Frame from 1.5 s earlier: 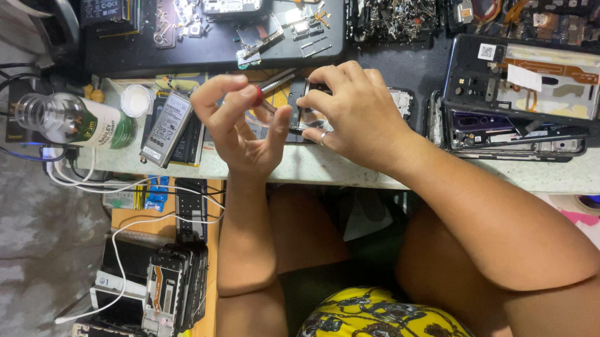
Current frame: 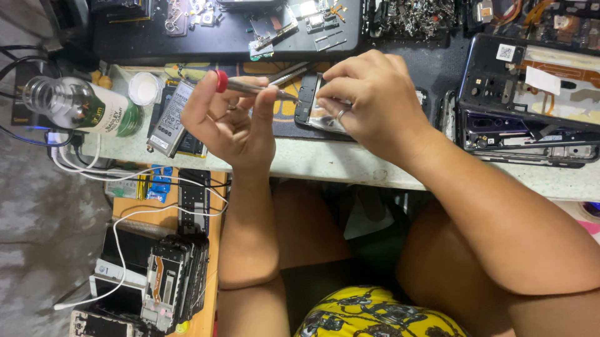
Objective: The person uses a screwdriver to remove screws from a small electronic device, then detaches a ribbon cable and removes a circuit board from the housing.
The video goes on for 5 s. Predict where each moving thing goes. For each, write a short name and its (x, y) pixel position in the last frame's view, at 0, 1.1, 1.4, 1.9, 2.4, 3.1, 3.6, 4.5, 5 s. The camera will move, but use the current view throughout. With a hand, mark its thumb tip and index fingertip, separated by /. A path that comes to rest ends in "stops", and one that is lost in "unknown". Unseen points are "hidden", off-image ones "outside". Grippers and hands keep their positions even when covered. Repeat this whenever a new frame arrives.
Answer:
red-capped screwdriver: (253, 90) (284, 80) (293, 89) (295, 88) stops
opened phone housing: (342, 108) (349, 111) (350, 111) (355, 109) (358, 117) (359, 114) (359, 112) (353, 124) (349, 119)
left hand: (272, 92)/(214, 76) (290, 86)/(284, 61) (301, 94)/(299, 78) (294, 97)/(298, 85) (292, 101)/(297, 89) (297, 93)/(300, 88) (321, 116)/(320, 102) (340, 95)/(333, 96) (324, 114)/(326, 84)
right hand: (324, 104)/(325, 100) (356, 143)/(353, 102) (363, 146)/(365, 119) (364, 143)/(368, 121) (398, 137)/(369, 104) (379, 144)/(372, 133) (369, 124)/(373, 118) (357, 109)/(363, 103) (369, 108)/(367, 105)

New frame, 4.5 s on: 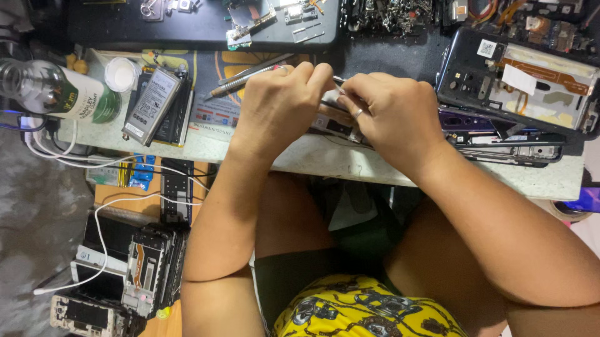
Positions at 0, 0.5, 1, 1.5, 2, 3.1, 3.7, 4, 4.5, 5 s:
opened phone housing: (337, 114) (332, 109) (334, 112) (339, 112) (336, 108) (334, 105) (333, 103) (333, 104) (331, 103) (336, 103)
left hand: (324, 83)/(318, 84) (308, 103)/(309, 71) (303, 103)/(299, 86) (307, 120)/(304, 116) (307, 95)/(303, 88) (302, 103)/(304, 100) (297, 100)/(305, 75) (301, 108)/(303, 105) (307, 111)/(305, 108) (312, 107)/(307, 102)
right hand: (341, 98)/(347, 92) (354, 98)/(351, 95) (350, 91)/(352, 91) (361, 93)/(352, 84) (350, 100)/(334, 81) (353, 106)/(352, 104) (347, 111)/(348, 108) (341, 112)/(338, 90) (344, 110)/(343, 106) (344, 108)/(342, 98)

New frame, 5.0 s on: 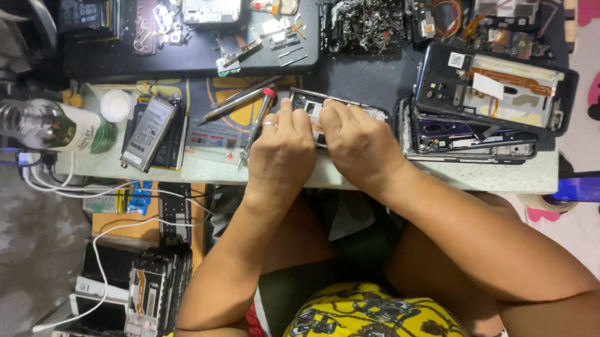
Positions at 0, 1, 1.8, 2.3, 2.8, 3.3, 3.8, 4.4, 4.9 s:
left hand: (301, 124)/(296, 120) (292, 162)/(302, 152) (325, 169)/(318, 145) (321, 165)/(315, 145) (324, 166)/(315, 145) (325, 166)/(317, 152) stops
right hand: (331, 124)/(329, 115) (331, 153)/(330, 106) (349, 119)/(339, 97) (360, 127)/(333, 110) (360, 141)/(346, 134) (366, 136)/(345, 128) (366, 137)/(348, 130) (348, 136)/(336, 128) (349, 117)/(335, 108)

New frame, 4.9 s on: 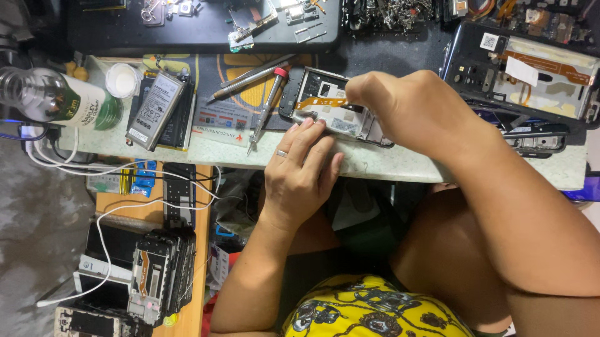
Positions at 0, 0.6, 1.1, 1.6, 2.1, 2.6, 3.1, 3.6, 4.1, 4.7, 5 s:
orange ribbon cable: (328, 101) (325, 101) (293, 92) (297, 98) (320, 76) (320, 83) (324, 83) (320, 83) (322, 82) (320, 72) (322, 73)
silver metal craft knife: (247, 83) (247, 83) (247, 83) (247, 83) (247, 83) (247, 83) (247, 83) (247, 83) (247, 83) (269, 67) (256, 71)
left hand: (337, 151)/(329, 136) (315, 125)/(304, 111) (308, 101)/(300, 101) (303, 110)/(299, 105) (308, 133)/(308, 125) (310, 146)/(308, 130) (314, 146)/(311, 131) (313, 148)/(312, 134) (219, 107)/(213, 95) (254, 77)/(251, 79) (246, 79)/(244, 74)
right hand: (367, 100)/(352, 90) (371, 100)/(356, 85) (343, 106)/(361, 81) (318, 111)/(301, 97) (325, 92)/(316, 93) (321, 97)/(316, 99) (325, 98)/(322, 101) (320, 98)/(315, 99) (324, 98)/(316, 100) (324, 91)/(317, 90) (326, 94)/(316, 91)

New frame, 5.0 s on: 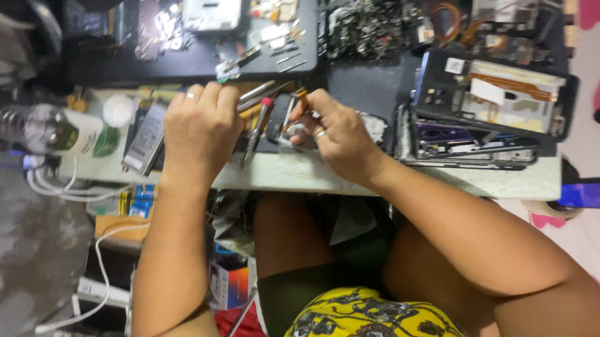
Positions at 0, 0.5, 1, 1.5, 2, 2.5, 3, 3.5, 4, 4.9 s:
silver metal craft knife: (242, 100) (256, 129) (255, 110) (231, 101) (212, 160) (220, 169) (231, 169) (234, 169) (254, 150) (240, 158)
left hand: (233, 107)/(230, 103) (268, 140)/(248, 130) (251, 127)/(243, 122) (246, 108)/(238, 101) (223, 150)/(246, 142) (256, 155)/(248, 146) (266, 152)/(254, 145) (268, 151)/(256, 145) (275, 137)/(265, 138) (272, 141)/(264, 143)

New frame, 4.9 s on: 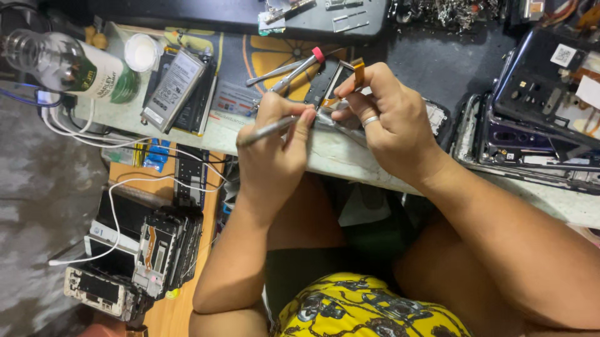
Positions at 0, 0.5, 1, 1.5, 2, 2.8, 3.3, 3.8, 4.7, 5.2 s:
orange ribbon cable: (358, 75) (357, 76) (354, 73) (339, 103) (346, 112) (351, 118) stops
silver metal craft knife: (274, 127) (318, 150) (330, 177) (313, 172) (259, 154) (253, 99) (258, 79) (289, 173) (282, 105) (288, 175)
left hand: (311, 112)/(302, 112) (326, 114)/(324, 119) (329, 132)/(328, 131) (316, 139)/(313, 145) (295, 128)/(289, 118) (295, 108)/(275, 96) (301, 94)/(279, 80) (318, 133)/(302, 139) (315, 111)/(293, 107) (315, 135)/(301, 144)
right hand: (354, 91)/(348, 89) (353, 93)/(347, 91) (351, 89)/(349, 88) (335, 107)/(337, 89) (333, 109)/(333, 95) (333, 110)/(332, 99) stops

